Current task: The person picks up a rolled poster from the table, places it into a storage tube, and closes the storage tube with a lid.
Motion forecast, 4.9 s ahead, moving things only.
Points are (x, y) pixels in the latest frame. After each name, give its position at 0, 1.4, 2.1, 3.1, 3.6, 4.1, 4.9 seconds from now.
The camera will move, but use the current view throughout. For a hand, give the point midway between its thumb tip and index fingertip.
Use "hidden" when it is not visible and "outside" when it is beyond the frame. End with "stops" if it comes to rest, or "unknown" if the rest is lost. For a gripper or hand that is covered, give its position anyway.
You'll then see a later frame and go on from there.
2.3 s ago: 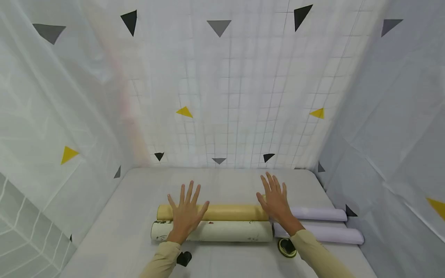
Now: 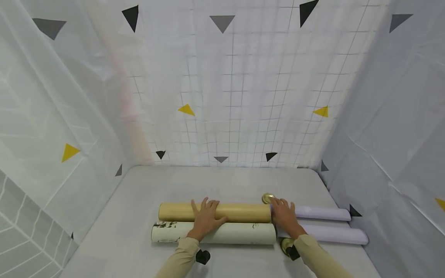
rolled pale lavender poster: (312, 213) (311, 211) (308, 210) (307, 208) (307, 209) (303, 207) (299, 205)

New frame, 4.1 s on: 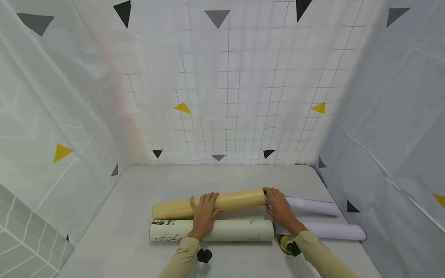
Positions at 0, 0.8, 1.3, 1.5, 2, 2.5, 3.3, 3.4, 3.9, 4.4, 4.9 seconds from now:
rolled pale lavender poster: (301, 204) (297, 203) (296, 204) (295, 203) (291, 203) (289, 201) (290, 201) (290, 201) (286, 197) stops
right hand: (269, 197) (271, 197) (280, 200) (278, 200) (271, 200) (276, 199) (283, 201) (280, 200) (272, 199) (270, 198) (280, 200)

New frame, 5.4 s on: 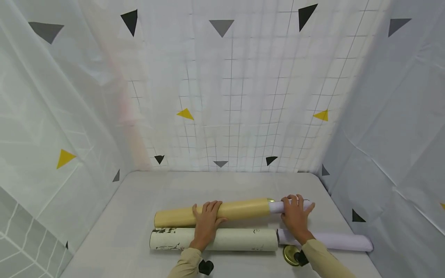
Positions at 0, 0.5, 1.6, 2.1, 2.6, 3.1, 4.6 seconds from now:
rolled pale lavender poster: (289, 206) (283, 206) (274, 203) (271, 206) hidden hidden hidden
right hand: (288, 208) (283, 207) (275, 205) (274, 207) (272, 208) (271, 209) (276, 216)

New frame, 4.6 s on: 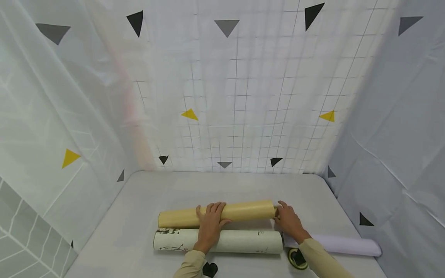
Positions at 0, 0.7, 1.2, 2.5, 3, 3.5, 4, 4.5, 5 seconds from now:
right hand: (280, 218) (278, 215) (279, 212) (283, 211) (283, 210) (283, 205) (277, 202) (274, 203) (270, 201)

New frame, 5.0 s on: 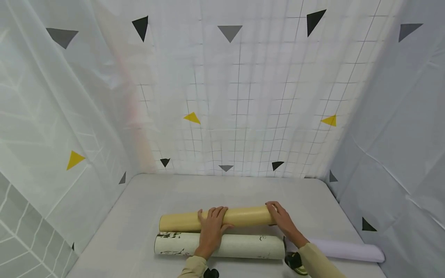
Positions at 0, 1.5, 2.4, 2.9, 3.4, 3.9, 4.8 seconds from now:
right hand: (272, 204) (267, 211) (267, 212) (267, 211) (268, 210) (268, 210) (291, 227)

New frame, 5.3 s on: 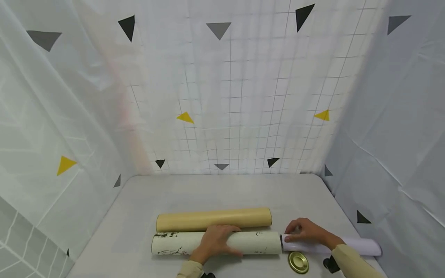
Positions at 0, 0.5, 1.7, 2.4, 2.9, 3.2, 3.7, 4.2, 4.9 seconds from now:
rolled pale lavender poster: (332, 245) (329, 242) (326, 241) (328, 245) (329, 246) (326, 246) (322, 242) (322, 243) (312, 235)
right hand: (289, 236) (286, 231) (279, 227) (278, 231) (279, 232) (278, 233) (283, 231) (289, 237) (281, 233)

